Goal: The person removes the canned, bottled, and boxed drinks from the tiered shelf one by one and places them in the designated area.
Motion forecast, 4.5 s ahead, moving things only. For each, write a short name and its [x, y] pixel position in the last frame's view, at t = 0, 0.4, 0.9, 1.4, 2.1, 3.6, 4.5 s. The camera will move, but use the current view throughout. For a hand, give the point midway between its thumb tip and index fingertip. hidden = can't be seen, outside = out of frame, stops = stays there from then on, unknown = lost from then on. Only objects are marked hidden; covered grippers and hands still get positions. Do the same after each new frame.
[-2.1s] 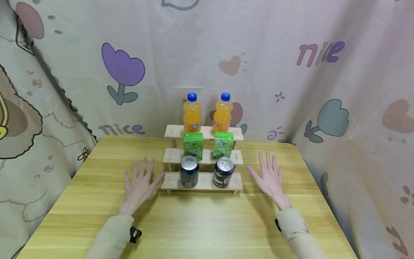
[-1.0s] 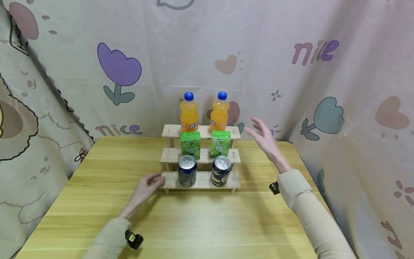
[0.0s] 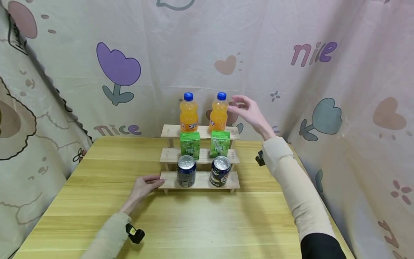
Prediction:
orange soda bottle with blue cap: [219, 112] [219, 112] [219, 112] [219, 112] [227, 108] [272, 143] [270, 150]
right hand: [227, 102] [220, 97] [215, 97] [214, 97] [226, 90] [277, 133] [275, 141]

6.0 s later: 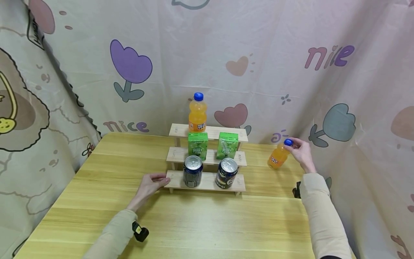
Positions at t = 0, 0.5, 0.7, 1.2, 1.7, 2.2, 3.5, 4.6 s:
right hand: [284, 143] [285, 142] [287, 138] [276, 128] [253, 119] [231, 109] [194, 98] [191, 99]

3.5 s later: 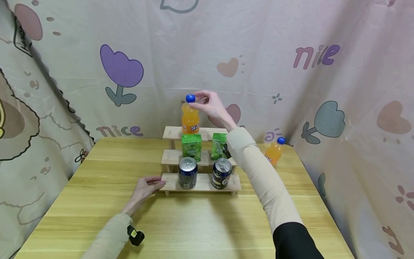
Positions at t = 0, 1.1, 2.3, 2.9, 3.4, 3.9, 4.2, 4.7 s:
orange soda bottle with blue cap: [190, 116] [191, 115] [227, 103] [252, 115] [258, 132] [259, 143] [259, 147] [257, 151]
right hand: [186, 100] [183, 101] [226, 85] [252, 100] [258, 121] [259, 133] [259, 137] [259, 141]

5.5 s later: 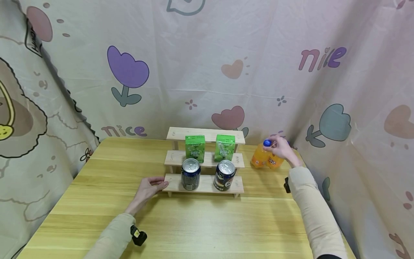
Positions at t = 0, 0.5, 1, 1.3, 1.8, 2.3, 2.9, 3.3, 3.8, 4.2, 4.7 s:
right hand: [262, 146] [262, 145] [262, 145] [262, 145] [263, 140] [250, 140] [232, 143] [229, 142] stops

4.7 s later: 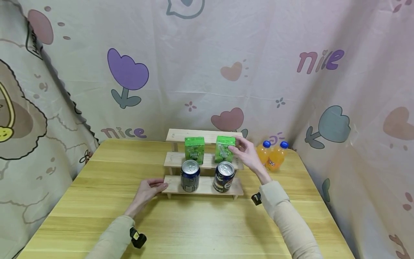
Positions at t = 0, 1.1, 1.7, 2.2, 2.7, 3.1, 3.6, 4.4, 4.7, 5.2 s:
green juice box: [225, 149] [247, 150] [264, 157] [276, 166] [280, 172] [282, 174] [283, 176] [282, 176] [282, 175] [285, 175]
right hand: [226, 144] [251, 143] [270, 150] [282, 161] [288, 167] [291, 169] stops

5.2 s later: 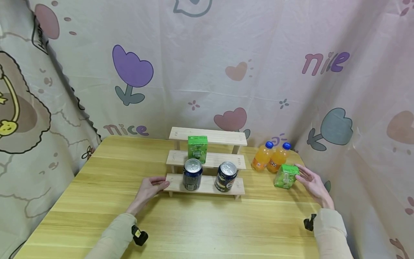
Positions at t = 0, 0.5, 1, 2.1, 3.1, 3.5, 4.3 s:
right hand: [293, 170] [294, 170] [297, 169] [265, 149] [223, 132] [211, 135] [198, 145]

